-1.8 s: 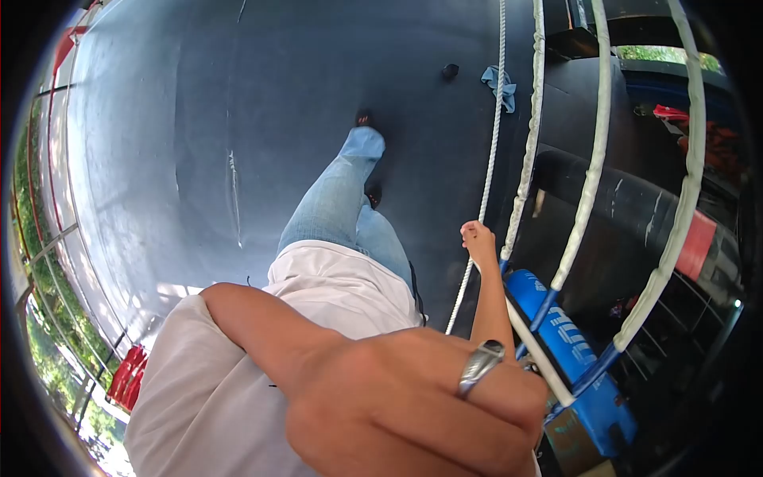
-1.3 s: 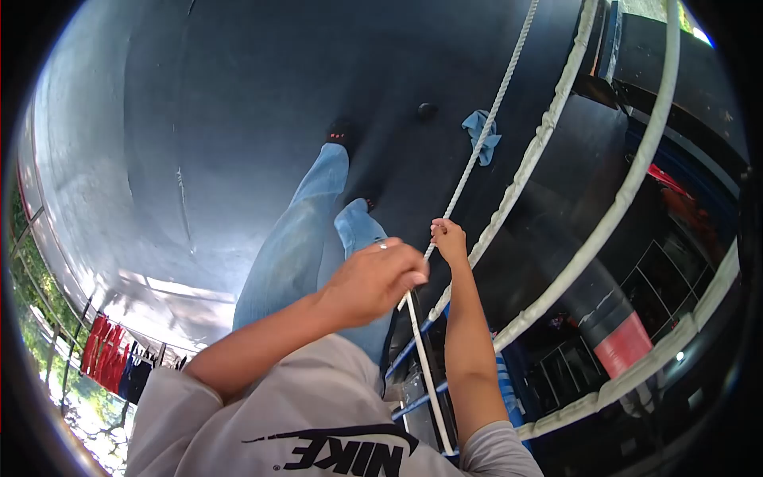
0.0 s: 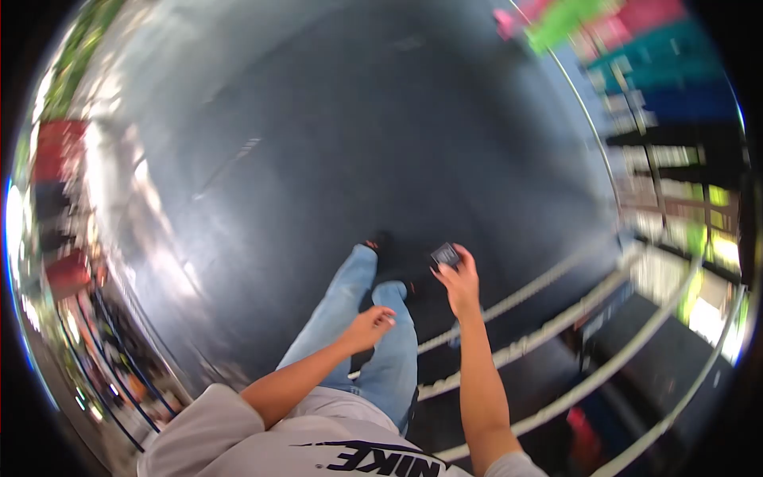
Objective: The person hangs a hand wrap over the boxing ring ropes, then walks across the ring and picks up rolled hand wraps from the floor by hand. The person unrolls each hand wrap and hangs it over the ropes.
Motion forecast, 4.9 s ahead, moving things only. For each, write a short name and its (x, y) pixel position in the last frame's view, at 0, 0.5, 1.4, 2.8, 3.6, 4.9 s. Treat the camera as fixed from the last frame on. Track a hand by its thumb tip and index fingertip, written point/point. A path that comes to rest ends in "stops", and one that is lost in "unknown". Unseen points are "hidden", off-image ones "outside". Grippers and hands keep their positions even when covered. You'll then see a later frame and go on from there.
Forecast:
black hand wrap: (446, 256) (207, 281) (106, 123) (66, 101) (48, 136) (43, 165)
left hand: (390, 324)/(390, 313) (203, 307)/(178, 268) (94, 123)/(102, 121) (62, 101)/(67, 102) (46, 144)/(48, 135) (40, 168)/(43, 165)
right hand: (441, 268)/(451, 248) (202, 291)/(213, 258) (100, 108)/(107, 109) (62, 96)/(64, 95) (44, 131)/(45, 130) (40, 155)/(41, 155)

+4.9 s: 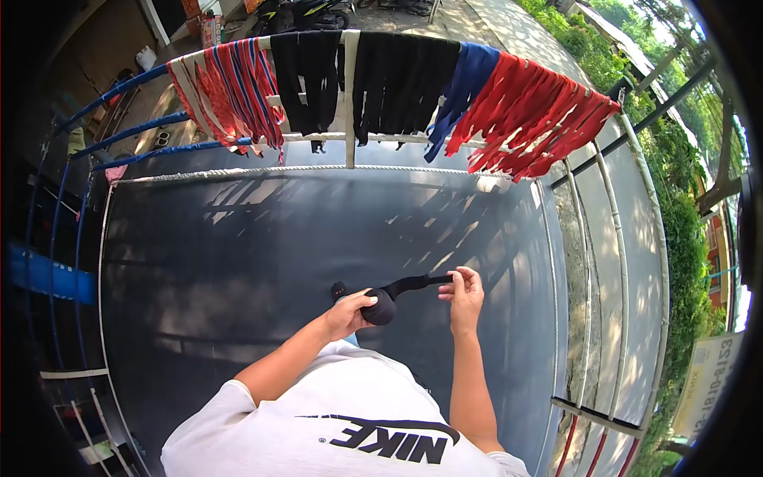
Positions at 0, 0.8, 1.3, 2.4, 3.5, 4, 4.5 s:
black hand wrap: (379, 305) (407, 170) (436, 131) (420, 198) hidden (402, 146) (382, 89)
left hand: (375, 299)/(387, 297) (344, 107)/(339, 95) (330, 35)/(327, 24) (337, 31)/(342, 24) (328, 32)/(329, 31) (318, 33)/(319, 29) (344, 38)/(349, 36)
right hand: (457, 273)/(456, 270) (420, 159)/(403, 166) (449, 123)/(435, 129) (412, 187)/(424, 197) (407, 136)/(414, 146) (399, 137)/(407, 148) (387, 82)/(390, 92)

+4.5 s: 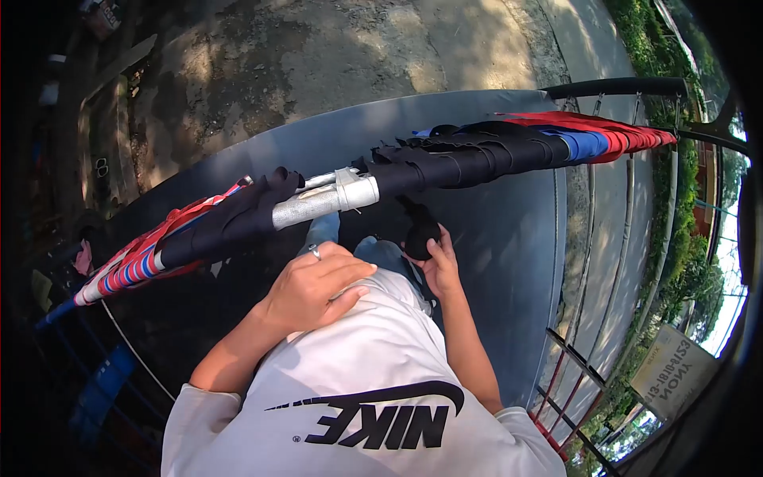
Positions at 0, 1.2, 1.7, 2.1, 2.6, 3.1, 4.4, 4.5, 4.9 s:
black hand wrap: (421, 238) (474, 336) (459, 349) (444, 355) (402, 318) (390, 319) (361, 312) (367, 325) (383, 340)
left hand: (367, 294)/(369, 265) (475, 362)/(494, 327) (464, 365)/(474, 331) (406, 289)/(408, 227) (298, 64)/(309, 34) (279, 37)/(286, 17) (347, 283)/(344, 279) (344, 285)/(340, 279) (319, 246)/(315, 248)
right hand: (432, 239)/(430, 223) (499, 316)/(473, 316) (475, 336)/(450, 315) (473, 348)/(447, 316) (445, 362)/(419, 323) (423, 353)/(404, 314) (392, 308)/(353, 289) (397, 306)/(357, 291) (415, 329)/(373, 313)

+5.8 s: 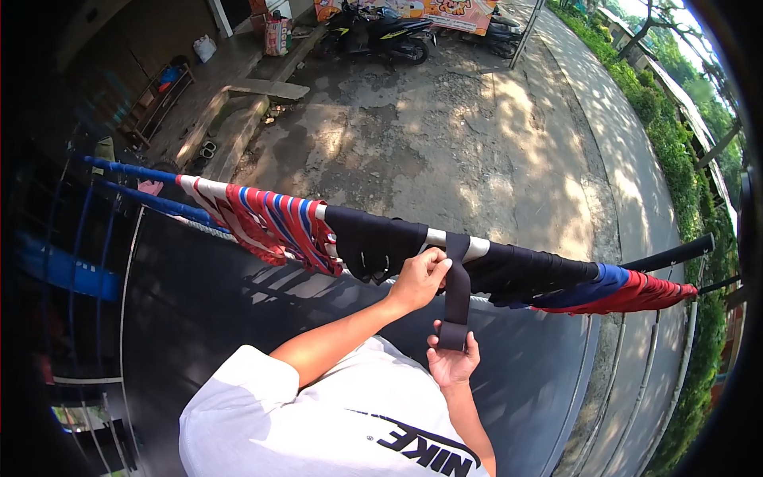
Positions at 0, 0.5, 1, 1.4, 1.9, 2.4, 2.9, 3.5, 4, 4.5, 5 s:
black hand wrap: (453, 324) (460, 322) (455, 326) (452, 328) (453, 329) (454, 338) (451, 346) (453, 346) (451, 343) (449, 349) (446, 349)
left hand: (449, 261)/(447, 266) (457, 279)/(451, 280) (455, 287)/(448, 286) (450, 274)/(448, 280) (451, 296)/(448, 299) (453, 298)/(450, 297) (452, 298)/(448, 297) (451, 294)/(448, 294) (446, 291)/(445, 292) (439, 294)/(441, 295) (443, 302)/(443, 304)
right hand: (474, 332)/(446, 321) (480, 324)/(453, 313) (474, 323)/(449, 314) (471, 329)/(445, 319) (472, 331)/(447, 320) (474, 343)/(452, 333) (472, 351)/(456, 343) (473, 354)/(458, 342) (473, 352)/(455, 338) (473, 356)/(458, 345) (468, 358)/(455, 346)

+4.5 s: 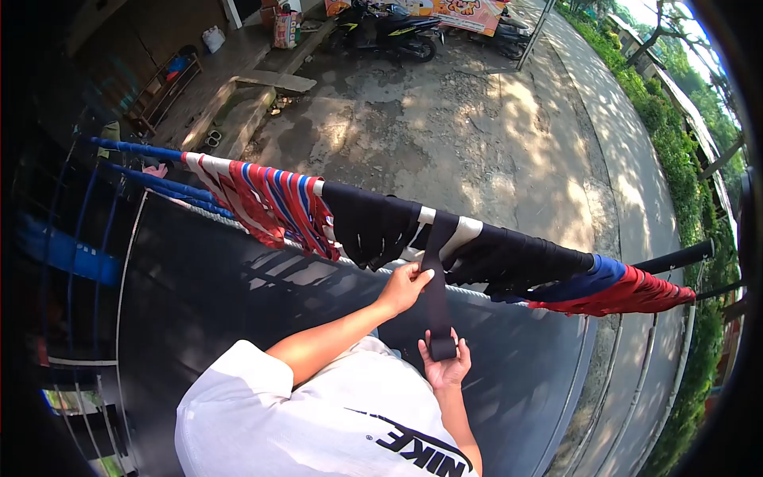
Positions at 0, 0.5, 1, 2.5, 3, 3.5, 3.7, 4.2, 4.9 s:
black hand wrap: (440, 330) (438, 330) (438, 328) (438, 342) (439, 368) (436, 368) (433, 367) (432, 377) (419, 382)
left hand: (432, 274)/(434, 276) (436, 282)/(436, 285) (434, 289)/(436, 291) (432, 277)/(432, 280) (434, 266)/(434, 271) (437, 339)/(434, 340) (428, 312)/(426, 314) (426, 304)/(428, 305) (412, 349)/(408, 351)
right hand: (464, 338)/(449, 328) (459, 341)/(447, 328) (460, 337)/(448, 325) (463, 358)/(453, 343) (461, 393)/(453, 379) (460, 385)/(451, 371) (456, 389)/(448, 373) (455, 397)/(447, 381) (444, 398)/(435, 387)

